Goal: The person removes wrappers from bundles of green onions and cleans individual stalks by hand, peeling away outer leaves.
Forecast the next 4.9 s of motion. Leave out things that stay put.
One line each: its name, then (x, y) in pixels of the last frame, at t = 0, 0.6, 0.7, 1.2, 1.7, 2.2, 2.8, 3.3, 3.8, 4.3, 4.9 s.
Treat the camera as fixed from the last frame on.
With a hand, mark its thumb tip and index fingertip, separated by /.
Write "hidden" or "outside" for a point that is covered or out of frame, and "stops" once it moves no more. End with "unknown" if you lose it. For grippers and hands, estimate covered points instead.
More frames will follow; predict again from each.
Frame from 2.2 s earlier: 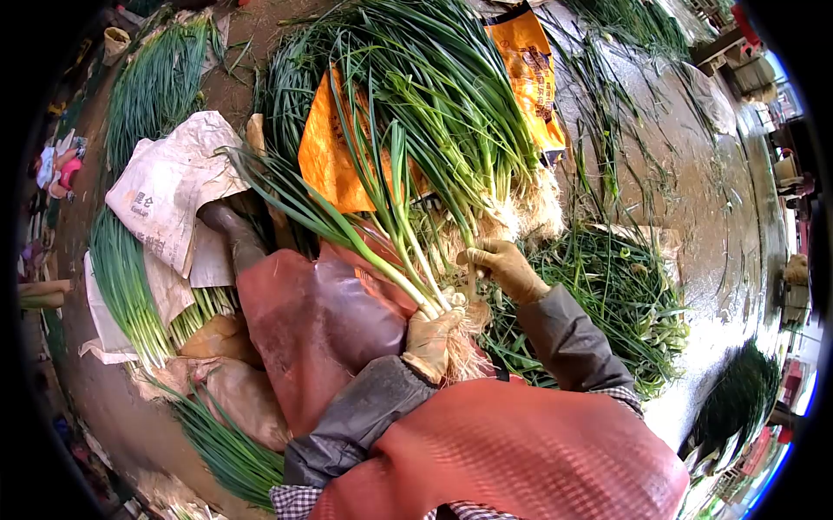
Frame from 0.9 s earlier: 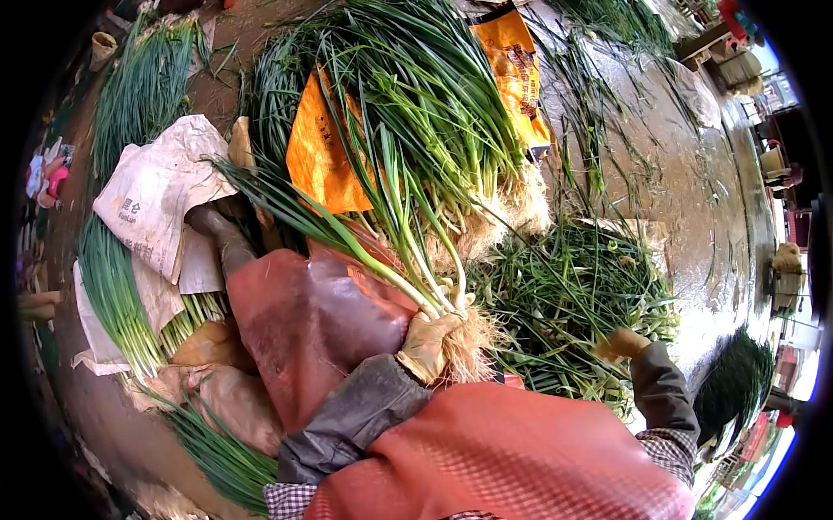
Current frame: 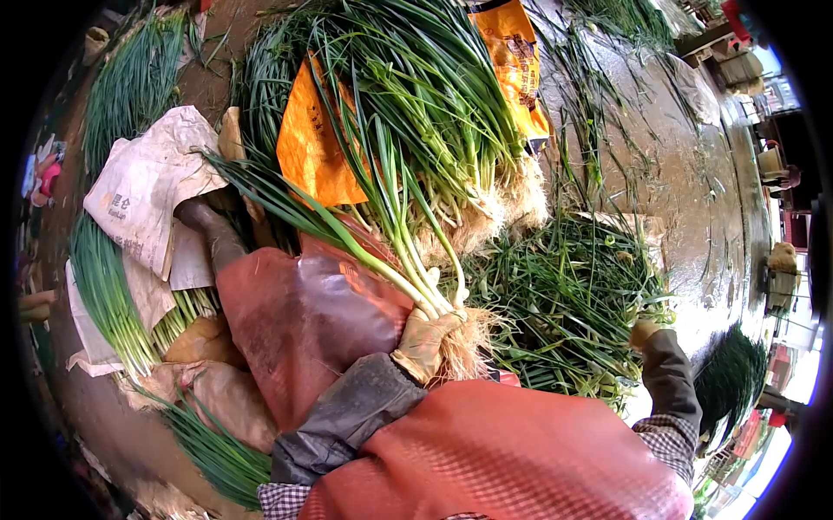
bunch of green onions: (383, 238) (373, 224) (376, 224) (378, 225) (378, 222) (344, 218) (365, 220) (379, 223) (389, 213) (373, 214) (381, 221)
thin green onion stalk: hidden hidden hidden hidden hidden hidden (490, 162) (490, 162) (469, 171) (448, 168) hidden
left hand: (460, 318)/(439, 278) (438, 294)/(440, 281) (444, 290)/(446, 277) (445, 298)/(446, 277) (430, 300)/(435, 279) (416, 290)/(419, 275) (434, 294)/(434, 273) (442, 300)/(437, 280) (446, 310)/(451, 285) (438, 320)/(445, 291) (452, 318)/(461, 297)
right hand: (614, 339)/(615, 332) (452, 234)/(445, 242) (446, 245)/(437, 256) (464, 264)/(453, 256) (566, 328)/(567, 329) (447, 209)/(444, 221) (584, 311)/(583, 306) (452, 291)/(463, 295) (536, 242)/(538, 237) (501, 233)/(495, 240) (512, 265)/(499, 267)

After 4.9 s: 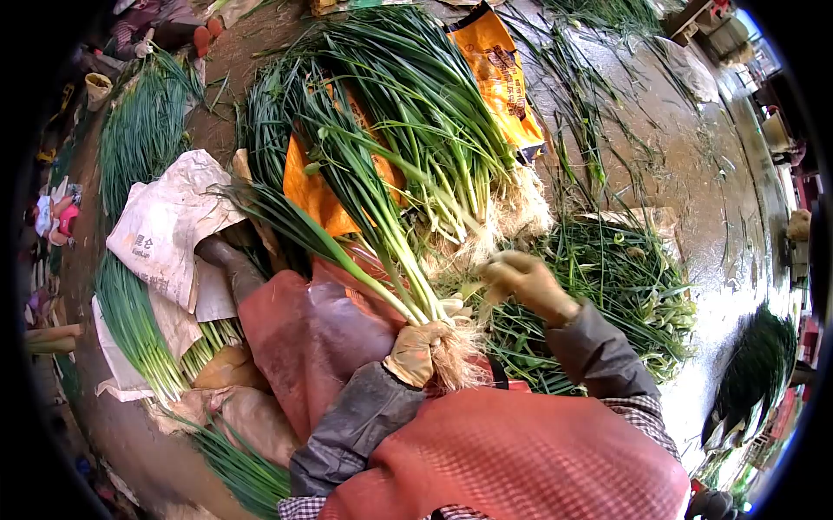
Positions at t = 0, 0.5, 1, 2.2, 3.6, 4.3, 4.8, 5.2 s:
bunch of green onions: (375, 247) (337, 247) (343, 237) (316, 236) (327, 242) stops
left hand: (448, 331)/(457, 310) (422, 318)/(421, 295) (431, 293)/(430, 280) (408, 308)/(412, 291) (413, 300)/(419, 291) (410, 301)/(414, 289) (413, 298)/(420, 273) (418, 301)/(422, 286)
right hand: (501, 276)/(491, 278) (509, 256)/(521, 260) (430, 230)/(432, 240) (361, 188)/(351, 161) (393, 263)/(399, 268) (406, 220)/(414, 215) (393, 240)/(404, 250) (417, 234)/(406, 225)

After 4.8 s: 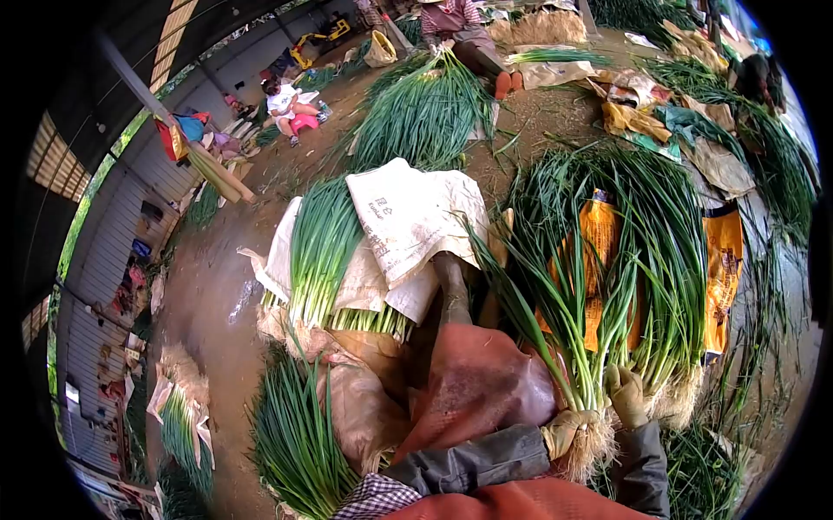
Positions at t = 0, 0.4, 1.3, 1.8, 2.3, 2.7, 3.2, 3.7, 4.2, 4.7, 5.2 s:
single green onion stalk: hidden hidden hidden hidden hidden (641, 319) (638, 319) (634, 332) (632, 336) (643, 323) (644, 330)
peeled outer onion leaf: hidden (639, 338) (738, 396) hidden hidden hidden hidden hidden hidden hidden hidden
left hand: (597, 414)/(609, 401) (596, 419)/(603, 411) (586, 421)/(593, 418) (590, 422)/(596, 416) (582, 423)/(589, 415) (575, 413)/(593, 399) (580, 411)/(592, 400) (592, 410)/(603, 404) (588, 413)/(599, 406) (596, 418)/(604, 410) (592, 418)/(601, 414)
right hand: (610, 368)/(607, 379) (638, 374)/(633, 364) (694, 466)/(688, 467) (601, 419)/(598, 408) (618, 408)/(615, 405) (618, 429)/(619, 432) (628, 365)/(627, 360) (632, 410)/(624, 407) (623, 430)/(628, 429) (637, 378)/(623, 389) (641, 407)/(628, 412)

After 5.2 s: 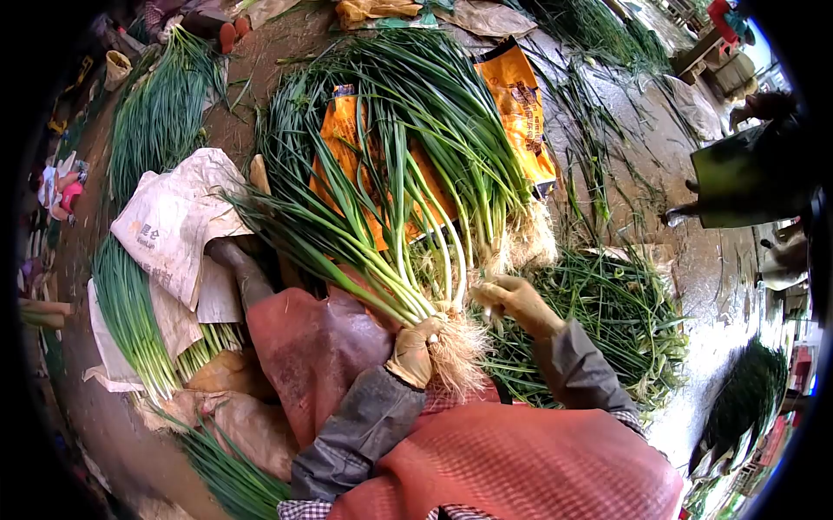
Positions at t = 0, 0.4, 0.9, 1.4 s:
bunch of green onions: (367, 257) (364, 264) (373, 261) (353, 245)
right hand: (486, 284)/(475, 294) (435, 289)/(435, 292) (476, 289)/(464, 295) (469, 264)/(461, 274)

